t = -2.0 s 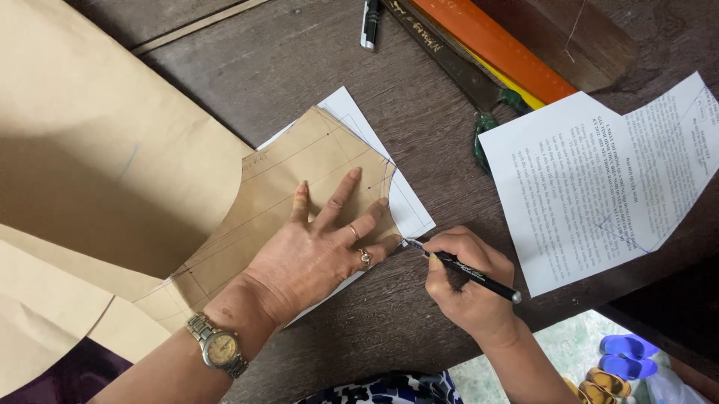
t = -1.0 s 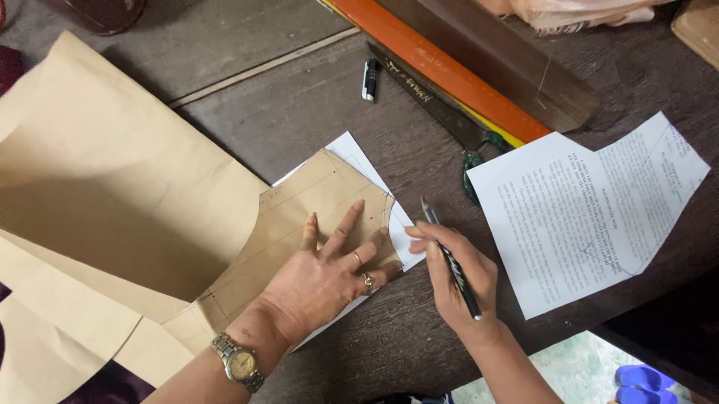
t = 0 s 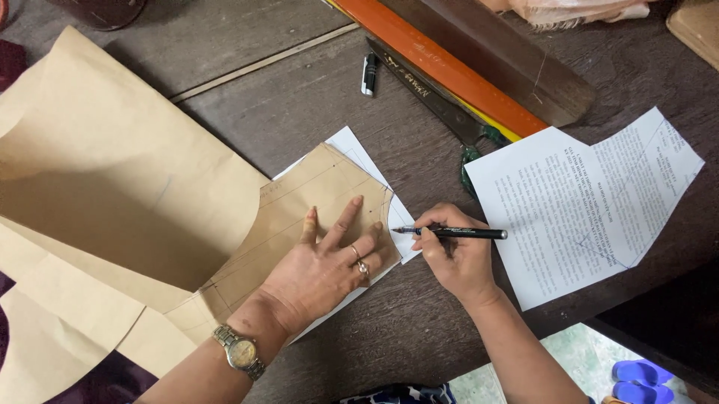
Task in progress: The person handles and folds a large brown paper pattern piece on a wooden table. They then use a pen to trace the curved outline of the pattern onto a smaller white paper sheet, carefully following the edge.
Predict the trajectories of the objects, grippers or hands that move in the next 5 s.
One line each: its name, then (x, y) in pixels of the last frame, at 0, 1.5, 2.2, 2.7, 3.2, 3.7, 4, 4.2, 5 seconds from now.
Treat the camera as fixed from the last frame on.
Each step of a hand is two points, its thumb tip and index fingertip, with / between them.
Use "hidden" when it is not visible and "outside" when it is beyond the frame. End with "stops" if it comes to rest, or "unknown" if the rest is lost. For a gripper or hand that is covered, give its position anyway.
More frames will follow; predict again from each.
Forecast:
large brown paper pattern piece: (171, 220) (173, 216) (172, 217) (172, 216) (171, 216) (147, 219) (137, 218) (143, 213) (143, 213)
black pen: (452, 232) (455, 183) (462, 206) (454, 237) (451, 237) (452, 236) (451, 235) (451, 233) (447, 207)
left hand: (356, 274)/(391, 249) (365, 281)/(377, 222) (366, 282)/(383, 217) (366, 283)/(373, 224) (366, 286)/(372, 224) (318, 265)/(285, 193) (249, 268)/(255, 221) (347, 245)/(355, 209) (355, 227)/(366, 202)
right hand: (423, 228)/(419, 227) (430, 177)/(421, 172) (432, 202)/(426, 196) (421, 236)/(418, 234) (421, 236)/(418, 235) (421, 236)/(417, 234) (420, 234)/(417, 232) (421, 232)/(418, 228) (427, 202)/(417, 193)

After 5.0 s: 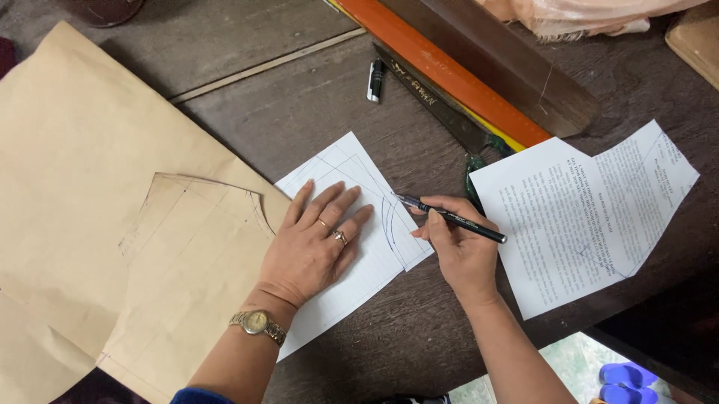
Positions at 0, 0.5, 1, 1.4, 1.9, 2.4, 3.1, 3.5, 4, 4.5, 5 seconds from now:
right hand: (433, 213)/(422, 203) (432, 213)/(421, 203) (432, 213)/(421, 204) (432, 213)/(421, 206) (433, 213)/(422, 203) (433, 215)/(421, 210) (433, 214)/(422, 211) (435, 218)/(423, 217) (434, 219)/(422, 221) (434, 213)/(423, 205) (432, 216)/(421, 216)

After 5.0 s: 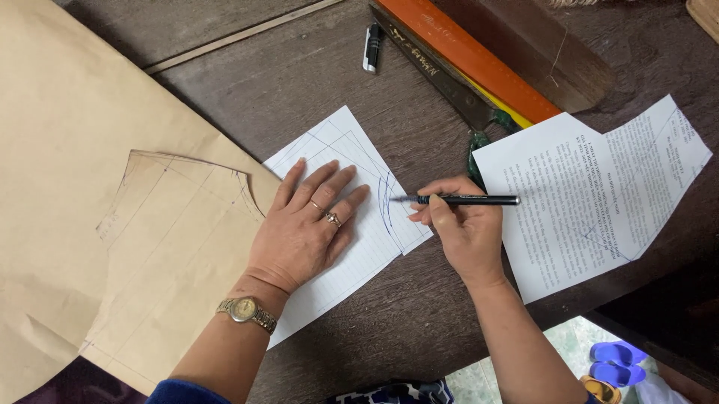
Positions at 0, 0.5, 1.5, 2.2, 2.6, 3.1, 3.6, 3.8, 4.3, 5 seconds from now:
right hand: (432, 197)/(420, 197) (433, 199)/(422, 199) (431, 207)/(422, 210) (432, 192)/(423, 184) (431, 191)/(424, 183) (430, 191)/(423, 182) (429, 194)/(421, 188) (430, 194)/(422, 189) (430, 196)/(421, 192) (430, 201)/(422, 201)

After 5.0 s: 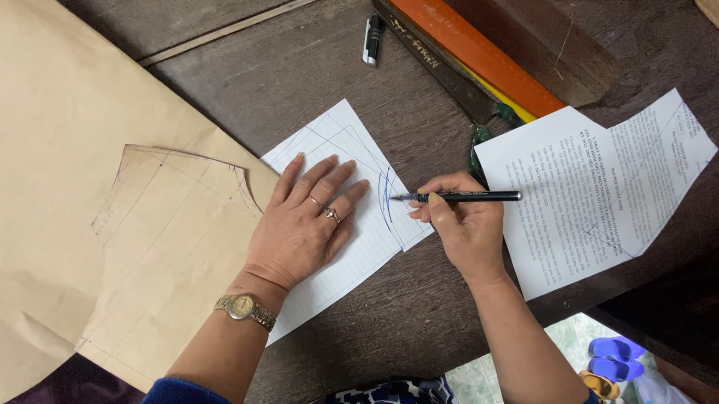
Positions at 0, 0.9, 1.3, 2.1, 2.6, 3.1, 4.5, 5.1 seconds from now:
black pen: (458, 196) (458, 198) (457, 199) (457, 204) (457, 211) (460, 208) (686, 198) (567, 207)
white lined paper sheet with drawn curves: (328, 213) (328, 213) (328, 213) (328, 213) (328, 213) (328, 213) (465, 174) (395, 216)
left hand: (351, 214)/(366, 186) (352, 213)/(366, 185) (351, 213)/(366, 185) (351, 213)/(364, 185) (350, 218)/(363, 189) (338, 244)/(351, 203) (276, 323)/(262, 279) (222, 329)/(186, 290)
right hand: (431, 197)/(422, 197) (430, 196)/(421, 197) (430, 202)/(421, 204) (429, 208)/(420, 215) (429, 212)/(422, 224) (440, 194)/(425, 175) (624, 187)/(650, 172) (537, 199)/(529, 190)

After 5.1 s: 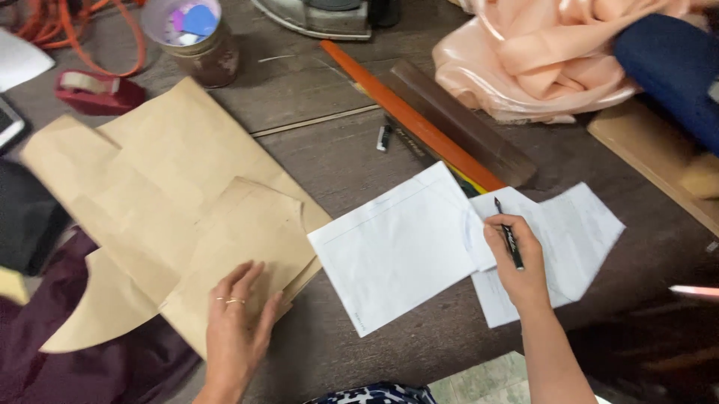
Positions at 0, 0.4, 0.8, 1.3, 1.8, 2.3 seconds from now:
large brown paper pattern piece: (185, 219) (199, 218) (221, 205) (227, 192) (219, 193) (174, 175)
black pen: (509, 235) (480, 229) (479, 227) (410, 228) (399, 236) (456, 203)
white lined paper sheet with drawn curves: (399, 246) (386, 243) (391, 249) (401, 237) (397, 238) (420, 233)
left hand: (277, 297)/(259, 266) (203, 310)/(124, 310) (188, 291)/(178, 296) (165, 249)/(177, 244) (222, 239)/(218, 248) (198, 254)/(215, 250)
right hand: (490, 228)/(486, 225) (463, 229)/(460, 218) (465, 226)/(460, 219) (392, 224)/(380, 222) (379, 239)/(373, 232) (443, 200)/(431, 182)

